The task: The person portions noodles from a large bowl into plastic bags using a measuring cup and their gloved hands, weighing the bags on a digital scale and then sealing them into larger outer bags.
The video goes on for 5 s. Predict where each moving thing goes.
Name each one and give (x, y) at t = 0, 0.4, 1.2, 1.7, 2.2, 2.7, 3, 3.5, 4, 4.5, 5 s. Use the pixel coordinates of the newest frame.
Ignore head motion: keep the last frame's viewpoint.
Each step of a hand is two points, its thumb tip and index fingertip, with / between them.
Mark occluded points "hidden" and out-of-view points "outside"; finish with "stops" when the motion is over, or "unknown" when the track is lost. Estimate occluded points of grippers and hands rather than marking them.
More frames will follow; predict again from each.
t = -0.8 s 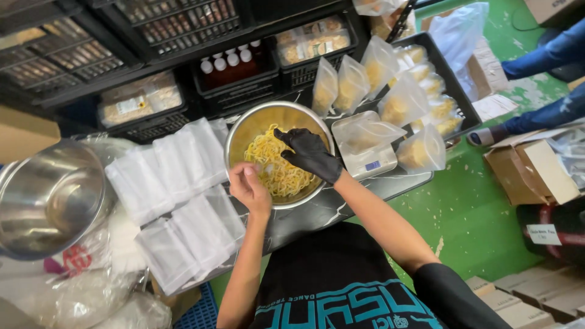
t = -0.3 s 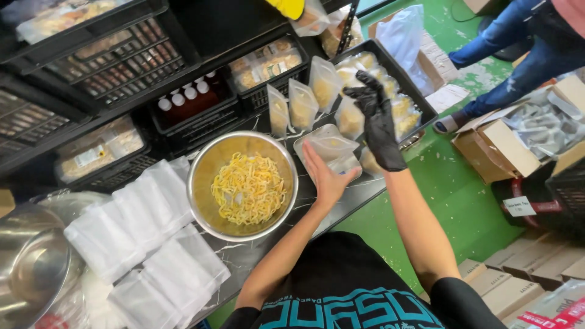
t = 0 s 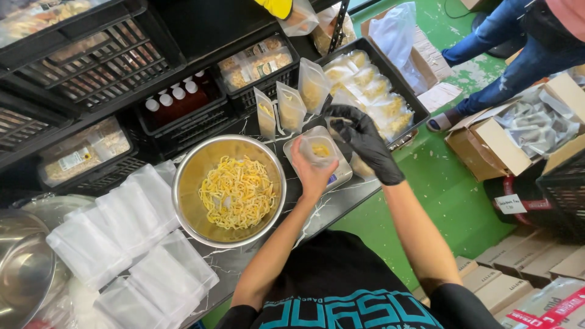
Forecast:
translucent plastic pouch of noodles: (319, 150) (314, 157) (310, 153) (316, 156) (318, 158) (324, 158) (307, 176) (309, 186) stops
pinch of yellow noodles: hidden hidden hidden (314, 145) (317, 147) (328, 129) (275, 149) hidden hidden hidden hidden
left hand: (336, 163)/(300, 137) (337, 164)/(304, 142) (328, 166)/(298, 136) (339, 168)/(298, 130) (331, 168)/(319, 154) (329, 166)/(309, 138) (322, 185)/(291, 154) (272, 190)/(278, 196) (283, 190)/(284, 185) (242, 182)/(261, 185) (258, 194)/(258, 191)
right hand: (330, 125)/(329, 116) (305, 151)/(321, 155) (313, 151)/(328, 146) (318, 144)/(324, 141) (324, 145)/(326, 142) (330, 131)/(333, 128) (280, 156)/(282, 146) (238, 169)/(238, 166) (302, 160)/(307, 149) (364, 153)/(368, 152) (391, 165)/(397, 161)

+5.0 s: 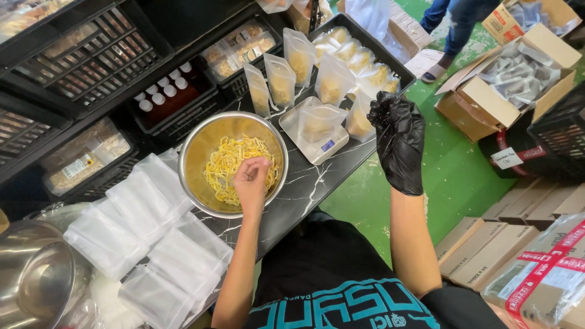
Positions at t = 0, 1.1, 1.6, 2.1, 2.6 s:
translucent plastic pouch of noodles: (320, 122) (307, 73) (213, 56) (240, 72) (239, 70)
left hand: (266, 159)/(266, 157) (266, 93)/(270, 92) (182, 58)/(186, 56) (227, 72)/(233, 74) (229, 72)/(227, 75)
right hand: (388, 104)/(394, 99) (442, 77)/(437, 72) (418, 78)/(414, 75) (421, 87)/(417, 82) (426, 86)/(423, 83)

